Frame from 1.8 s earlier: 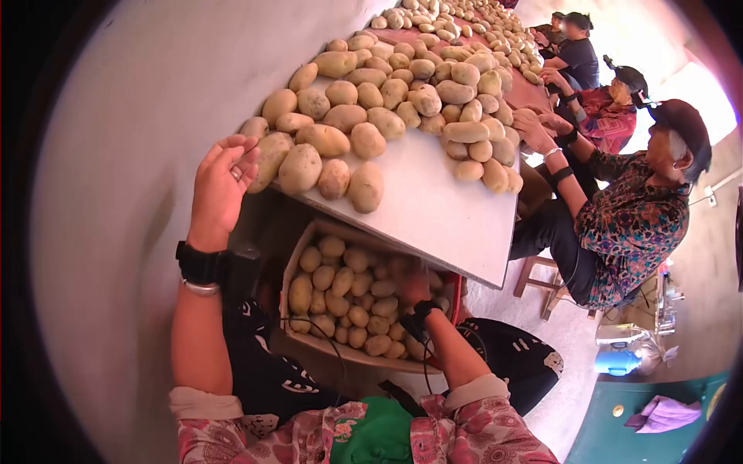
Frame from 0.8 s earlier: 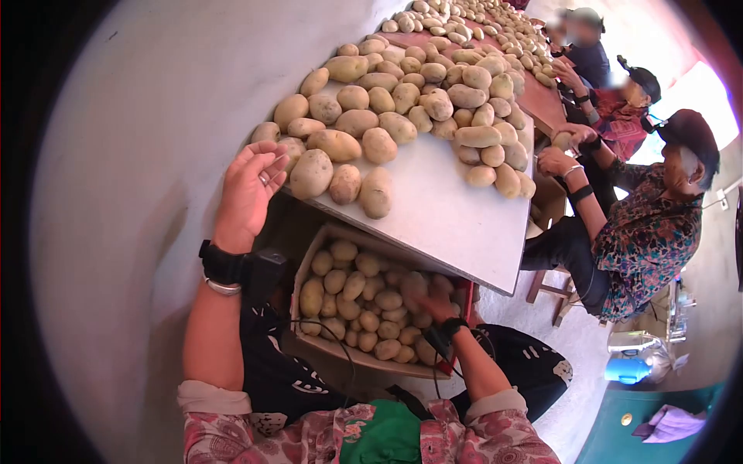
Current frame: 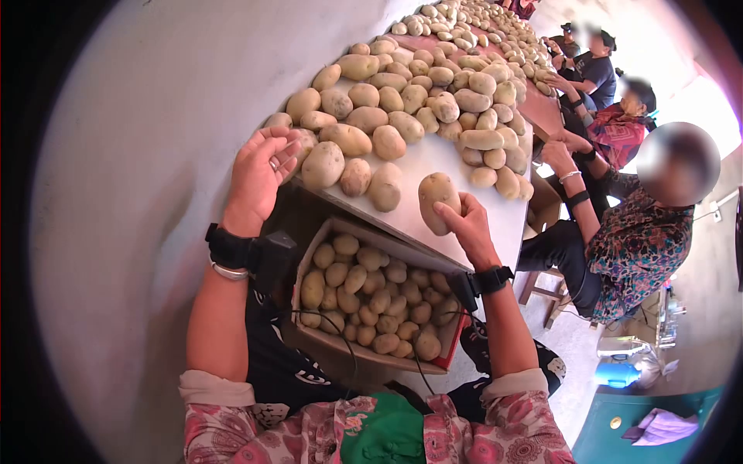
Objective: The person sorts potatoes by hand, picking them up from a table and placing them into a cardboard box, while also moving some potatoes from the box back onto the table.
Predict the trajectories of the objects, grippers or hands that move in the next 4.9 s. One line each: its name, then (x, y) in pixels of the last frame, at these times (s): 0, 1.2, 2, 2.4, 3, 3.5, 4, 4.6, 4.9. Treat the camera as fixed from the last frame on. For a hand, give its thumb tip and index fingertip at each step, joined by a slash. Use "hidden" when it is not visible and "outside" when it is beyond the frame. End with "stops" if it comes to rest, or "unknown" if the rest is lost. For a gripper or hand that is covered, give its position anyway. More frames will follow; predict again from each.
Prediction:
large round tan potato: (438, 202) (416, 215) stops
small oval brownish potato: hidden hidden hidden (384, 302) (459, 221) (450, 152) stops
right hand: (438, 205)/(445, 202) (431, 211)/(429, 227) (377, 313)/(373, 294) (380, 310)/(381, 295) (484, 226)/(474, 213) (409, 326)/(407, 319) (418, 338)/(419, 338) (415, 349)/(416, 343) (421, 345)/(423, 334)

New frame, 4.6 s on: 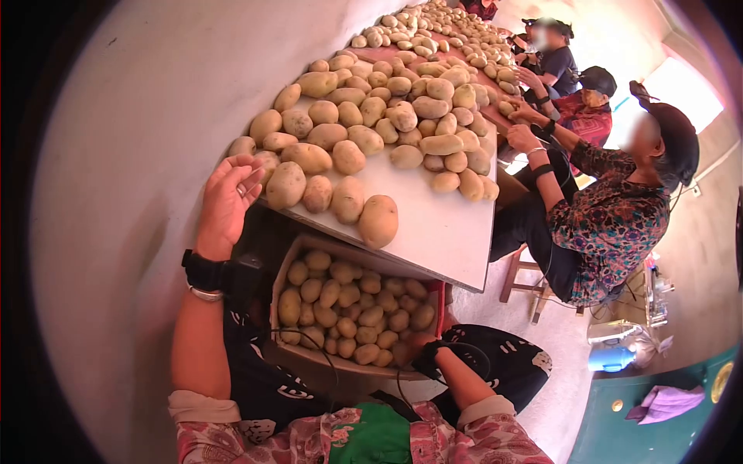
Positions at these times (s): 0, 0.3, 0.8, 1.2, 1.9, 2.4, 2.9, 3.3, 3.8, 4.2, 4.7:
large tapered pinkish potato: (405, 351) (401, 351) (427, 225) (385, 166) (376, 177) stops
long yellow potato: (289, 306) (289, 306) (289, 306) (289, 306) (289, 306) (289, 306) (297, 318) (304, 328) (417, 324) (436, 217) (425, 202)
left hand: (245, 166)/(248, 159) (250, 166)/(253, 158) (248, 169)/(251, 160) (237, 164)/(242, 156) (237, 161)/(246, 154) (237, 167)/(245, 158) (224, 175)/(229, 166) (229, 179)/(233, 169) (235, 183)/(238, 173) (222, 196)/(225, 185) (228, 203)/(232, 192)
right hand: (397, 355)/(398, 350) (401, 351)/(403, 340) (429, 234)/(427, 219) (380, 166)/(401, 150) (415, 229)/(407, 213) (316, 324)/(304, 309) (278, 313)/(285, 296) (310, 329)/(303, 311) (437, 316)/(408, 304) (433, 220)/(440, 197) (429, 223)/(442, 199)

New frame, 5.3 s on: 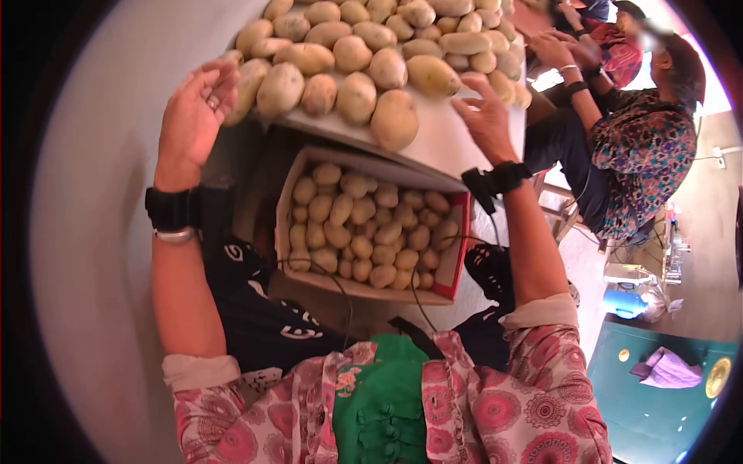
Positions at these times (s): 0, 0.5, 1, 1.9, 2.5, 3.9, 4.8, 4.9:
medium pale oval potato: (354, 184) (354, 184) (351, 184) (441, 205) (434, 136) (424, 135) stops
left hand: (210, 75)/(219, 66) (217, 73)/(224, 62) (203, 74)/(210, 65) (187, 69)/(191, 61) (196, 67)/(202, 58) (209, 58)/(214, 51) (216, 65)/(222, 55) (217, 63)/(224, 54)
right hand: (451, 101)/(463, 82) (387, 228)/(384, 215) (343, 214)/(331, 200) (440, 210)/(445, 190) (441, 133)/(449, 117) (355, 231)/(356, 209) (378, 249)/(382, 231) (390, 253)/(394, 237)

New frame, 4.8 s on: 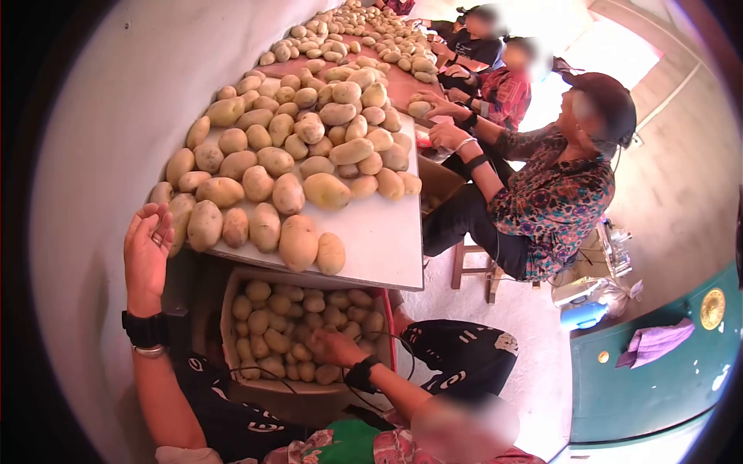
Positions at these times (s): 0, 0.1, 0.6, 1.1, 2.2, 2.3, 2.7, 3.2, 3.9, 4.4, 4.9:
plump beige potato: (319, 345) (325, 348) (365, 244) (330, 216) stops
long rough brownish potato: (373, 325) (373, 325) (373, 325) (373, 325) hidden hidden hidden hidden hidden hidden (358, 318)
left hand: (151, 217)/(154, 206) (152, 216)/(155, 205) (150, 221)/(151, 210) (147, 222)/(149, 211) (362, 337)/(358, 324) (368, 330)/(365, 317) (389, 298)/(386, 286) unknown
right hand: (316, 354)/(316, 338) (326, 358)/(326, 343) (368, 257)/(373, 230) (338, 232)/(337, 213) (421, 347)/(401, 342) (405, 370)/(387, 365) (385, 344)/(382, 333) (389, 326)/(381, 316) (382, 316)/(373, 305) (403, 291)/(396, 284) (385, 314)/(372, 304)

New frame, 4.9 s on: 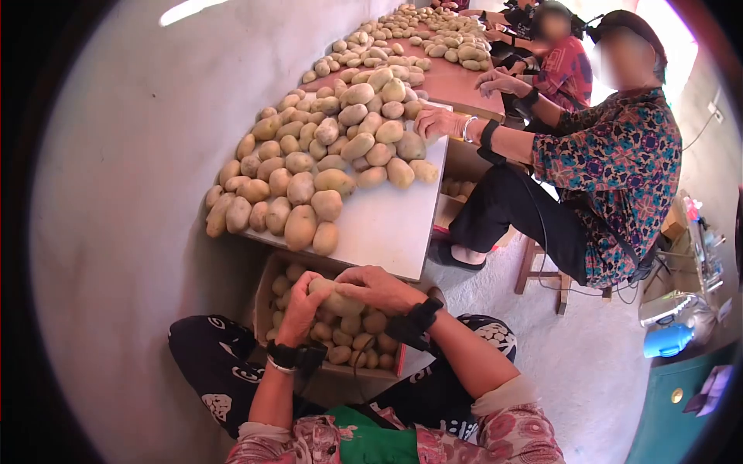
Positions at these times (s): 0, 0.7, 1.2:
long rough brownish potato: (336, 297) (356, 243) (360, 243)
left hand: (327, 285)/(325, 283) (355, 337)/(357, 330) (357, 353)/(361, 342)
right hand: (342, 293)/(342, 284) (358, 239)/(370, 224) (366, 237)/(377, 217)

